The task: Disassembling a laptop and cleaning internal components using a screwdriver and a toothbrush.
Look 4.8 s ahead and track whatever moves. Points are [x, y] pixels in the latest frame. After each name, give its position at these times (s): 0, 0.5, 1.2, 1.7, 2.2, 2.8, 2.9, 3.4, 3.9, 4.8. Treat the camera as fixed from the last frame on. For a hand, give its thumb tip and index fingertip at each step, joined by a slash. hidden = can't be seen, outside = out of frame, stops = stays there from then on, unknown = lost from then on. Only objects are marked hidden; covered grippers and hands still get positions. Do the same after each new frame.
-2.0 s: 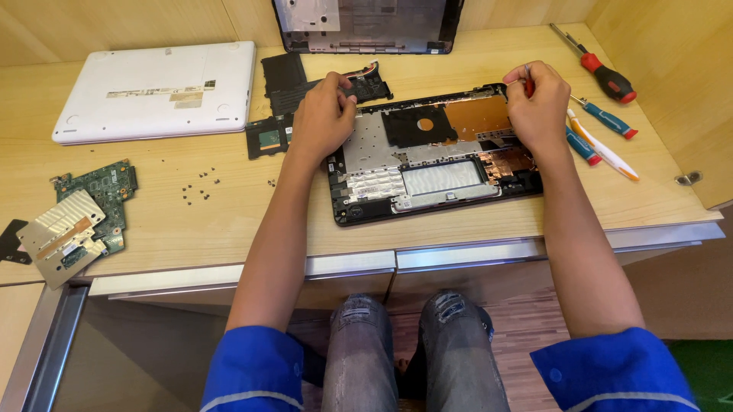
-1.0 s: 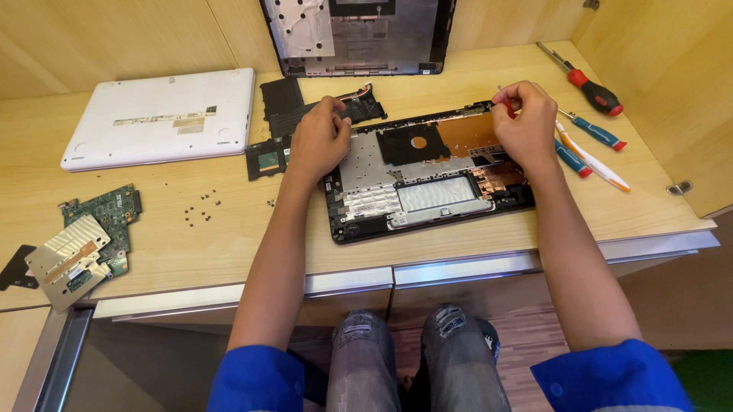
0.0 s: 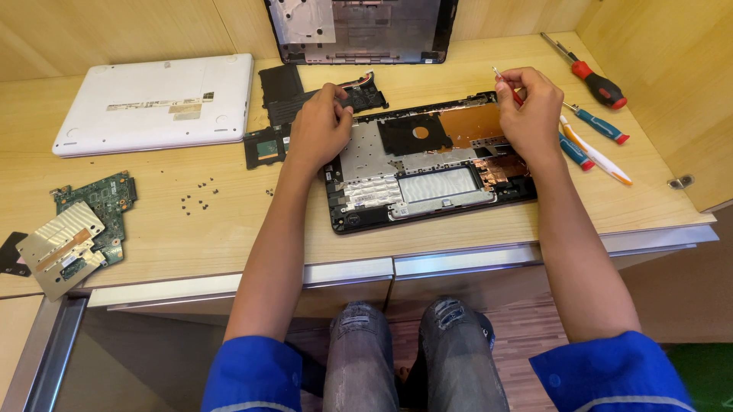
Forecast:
small red precision screwdriver: [510, 90] [508, 90] [505, 91] [505, 88] [512, 92] [503, 82] [501, 82] [504, 78] [512, 72] [523, 89]
left hand: [346, 111]/[344, 103] [347, 110]/[345, 101] [346, 113]/[344, 100] [347, 110]/[345, 99] [347, 111]/[345, 99] [347, 111]/[343, 100] [347, 111]/[344, 99] [349, 111]/[346, 100] [351, 109]/[347, 97] [332, 95]/[336, 89]
right hand: [502, 84]/[499, 81] [497, 86]/[496, 83] [498, 88]/[496, 82] [500, 85]/[494, 82] [496, 79]/[499, 90] [502, 75]/[493, 87] [505, 76]/[491, 87] [510, 76]/[494, 88] [517, 67]/[504, 93] [516, 80]/[518, 96]

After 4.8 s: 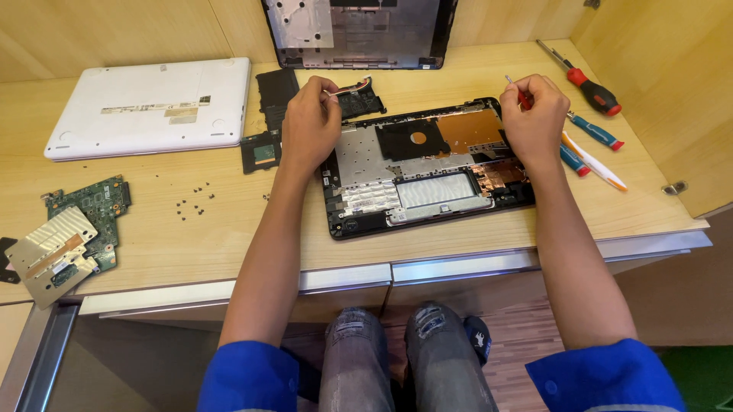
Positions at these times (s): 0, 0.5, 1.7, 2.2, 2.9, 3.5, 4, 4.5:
small red precision screwdriver: [520, 96] [524, 93] [506, 88] [501, 84] [536, 69] [531, 72] [542, 75] [539, 76]
right hand: [513, 87]/[515, 103] [510, 94]/[515, 103] [506, 101]/[490, 89] [502, 103]/[487, 81] [534, 78]/[524, 58] [529, 73]/[513, 63] [544, 72]/[527, 66] [542, 68]/[519, 65]

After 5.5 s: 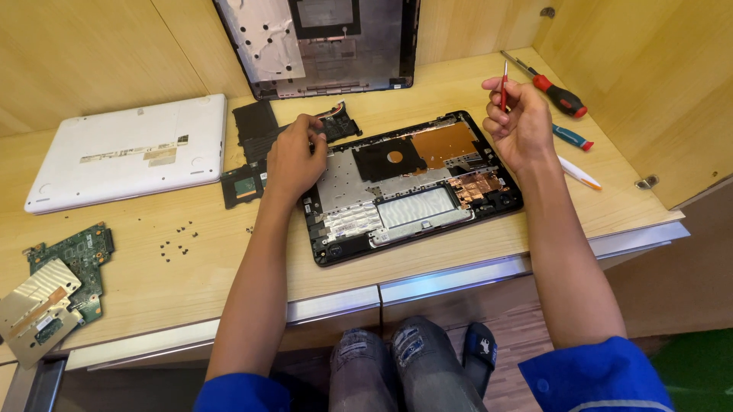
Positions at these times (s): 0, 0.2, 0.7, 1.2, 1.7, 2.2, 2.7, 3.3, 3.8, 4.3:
small red precision screwdriver: [503, 88] [506, 89] [505, 89] [503, 89] [503, 90] [498, 90] [499, 93] [504, 92] [446, 122] [434, 132]
left hand: [320, 138]/[319, 129] [318, 139]/[318, 129] [317, 141]/[316, 130] [317, 142]/[316, 130] [318, 142]/[317, 131] [319, 142]/[317, 131] [319, 142]/[318, 131] [320, 143]/[318, 132] [321, 138]/[321, 127] [361, 168]/[351, 137]
right hand: [506, 85]/[485, 82] [511, 84]/[490, 84] [509, 87]/[491, 86] [506, 87]/[494, 87] [515, 84]/[482, 82] [501, 91]/[473, 84] [499, 83]/[473, 87] [512, 82]/[478, 86] [451, 128]/[440, 117] [439, 139]/[433, 133]

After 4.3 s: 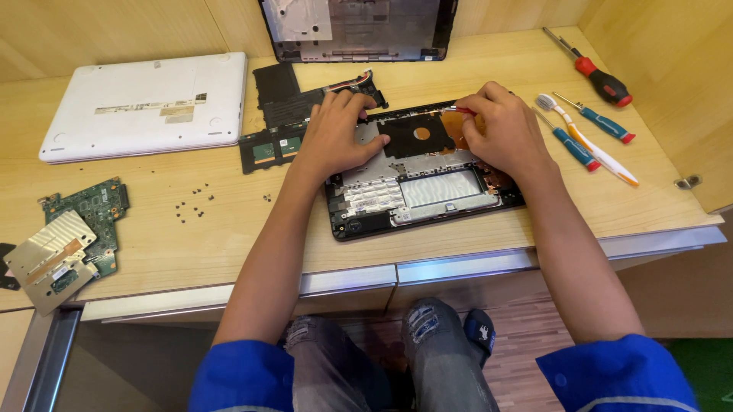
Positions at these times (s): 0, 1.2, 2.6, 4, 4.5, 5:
small red precision screwdriver: [463, 110] [463, 112] [462, 110] [446, 112] [402, 93] [416, 100]
left hand: [382, 142]/[374, 108] [199, 135]/[200, 121] [424, 153]/[400, 111] [438, 118]/[440, 115] [375, 97]/[379, 96] [379, 105]/[387, 89]
right hand: [467, 118]/[461, 111] [463, 119]/[461, 109] [477, 105]/[471, 109] [454, 110]/[451, 113] [511, 94]/[519, 77] [593, 158]/[614, 141]

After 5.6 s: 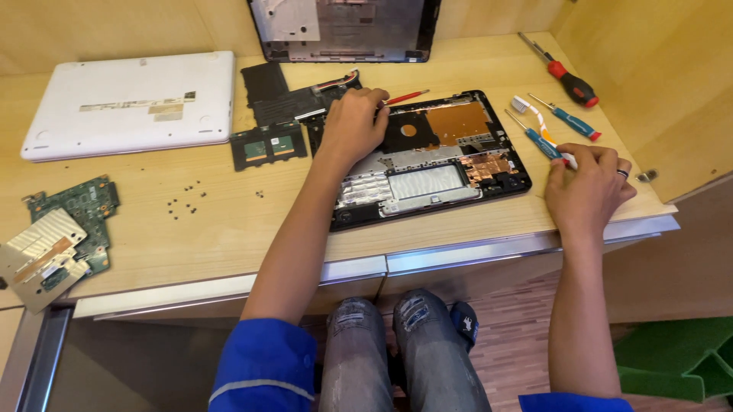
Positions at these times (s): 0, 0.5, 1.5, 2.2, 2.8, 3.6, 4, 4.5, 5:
white and orange toothbrush: [550, 137] [533, 141] [572, 156] [554, 245] [504, 258] [426, 284] [454, 275] [474, 267] [460, 266]
left hand: [383, 109]/[384, 99] [363, 116]/[367, 106] [346, 152]/[352, 144] [369, 180]/[359, 155] [361, 174]/[357, 159] stops
right hand: [559, 166]/[559, 152] [577, 153]/[581, 151] [566, 163]/[575, 145] [530, 257]/[529, 231] [495, 276]/[497, 258] [430, 292]/[430, 277] [463, 284]/[462, 272] [482, 280]/[484, 271] [473, 281]/[477, 272]

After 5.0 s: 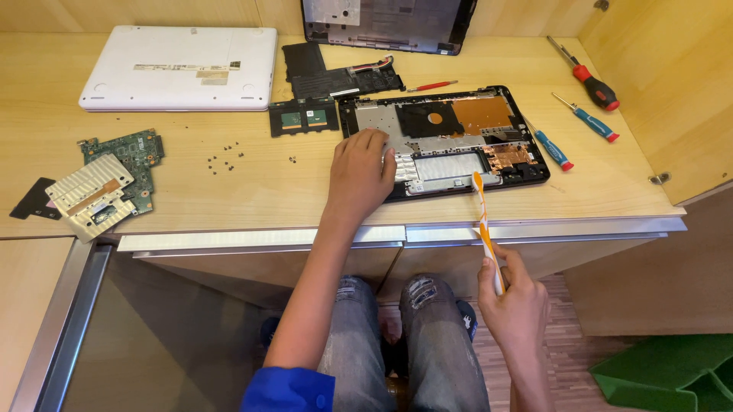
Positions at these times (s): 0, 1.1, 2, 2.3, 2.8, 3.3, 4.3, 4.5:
white and orange toothbrush: [486, 231] [551, 217] [552, 177] [545, 163] [521, 116] [536, 131] [441, 118] [406, 121]
left hand: [390, 152]/[387, 145] [387, 154]/[387, 147] [380, 178]/[383, 154] [390, 173]/[383, 155] [382, 181]/[380, 159] [413, 168]/[384, 141] [408, 172]/[382, 142] [406, 171]/[381, 140]
right hand: [488, 263]/[491, 256] [554, 254]/[557, 240] [569, 200]/[560, 191] [562, 183]/[557, 180] [531, 130]/[533, 130] [549, 151]/[549, 148] [446, 137]/[457, 140] [415, 142]/[425, 143]

